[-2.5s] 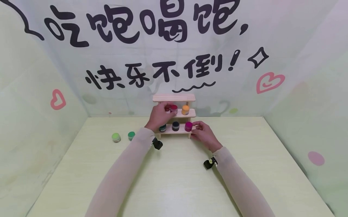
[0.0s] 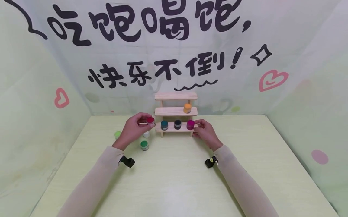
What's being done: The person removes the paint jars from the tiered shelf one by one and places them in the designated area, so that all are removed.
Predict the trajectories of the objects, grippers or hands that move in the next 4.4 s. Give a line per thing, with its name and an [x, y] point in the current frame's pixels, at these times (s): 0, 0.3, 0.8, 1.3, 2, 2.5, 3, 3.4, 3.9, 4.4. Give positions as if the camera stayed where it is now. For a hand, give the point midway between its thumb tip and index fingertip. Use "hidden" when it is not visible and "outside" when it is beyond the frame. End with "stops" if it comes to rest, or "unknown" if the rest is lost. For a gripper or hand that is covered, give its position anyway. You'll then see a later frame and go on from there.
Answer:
red paint jar: [151, 122] [146, 125] [137, 133] [133, 140] [131, 146] stops
left hand: [153, 121] [149, 125] [140, 133] [134, 140] [133, 146] [132, 143] [133, 136] [142, 128] [154, 118] [166, 111]

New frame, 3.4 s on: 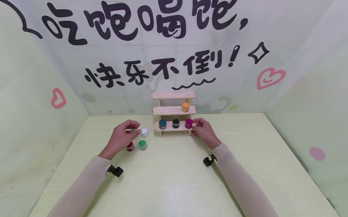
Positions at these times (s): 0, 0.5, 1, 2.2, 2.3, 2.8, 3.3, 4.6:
orange paint jar: [185, 107] [185, 107] [185, 107] [185, 107] [185, 107] [185, 107] [181, 107] [165, 120]
left hand: [140, 128] [152, 117] [164, 110] [186, 106] [187, 106] [186, 107] [183, 107] [168, 120]

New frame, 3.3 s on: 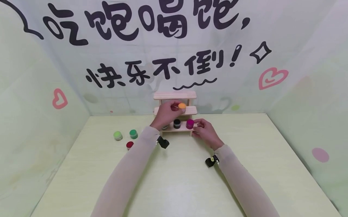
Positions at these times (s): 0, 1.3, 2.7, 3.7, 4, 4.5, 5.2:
orange paint jar: [182, 107] [166, 120] [135, 137] [119, 146] [116, 146] stops
left hand: [184, 107] [169, 121] [136, 137] [120, 144] [117, 146] [116, 146] [116, 141]

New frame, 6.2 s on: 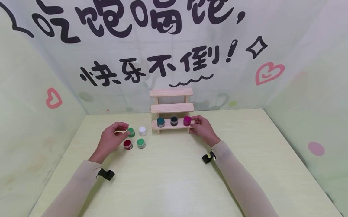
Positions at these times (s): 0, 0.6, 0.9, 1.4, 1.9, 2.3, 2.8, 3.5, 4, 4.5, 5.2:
teal paint jar: [160, 122] [160, 122] [160, 122] [161, 122] [161, 122] [160, 122] [158, 124] [154, 128] [147, 134] [140, 142] [136, 152]
left hand: [128, 129] [149, 123] [155, 121] [160, 120] [163, 122] [162, 122] [161, 123] [156, 128] [149, 133] [141, 141] [138, 153]

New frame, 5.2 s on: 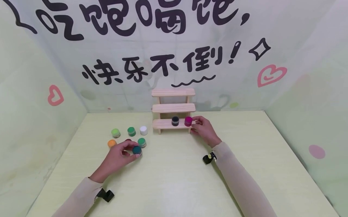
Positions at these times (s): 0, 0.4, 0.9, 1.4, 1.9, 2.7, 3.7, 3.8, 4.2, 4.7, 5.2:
left hand: [139, 152] [140, 156] [140, 157] [141, 154] [147, 144] [163, 128] [175, 120] [176, 120] [177, 121] [177, 122] [175, 123]

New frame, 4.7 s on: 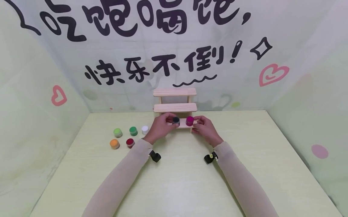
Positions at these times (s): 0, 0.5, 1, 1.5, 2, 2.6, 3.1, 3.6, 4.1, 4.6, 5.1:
black paint jar: [176, 122] [175, 123] [172, 126] [166, 131] [158, 136] [140, 143] [130, 150] [127, 155] stops
left hand: [178, 122] [176, 123] [174, 127] [168, 131] [160, 136] [142, 144] [131, 150] [128, 155] [127, 156] [128, 155] [129, 149]

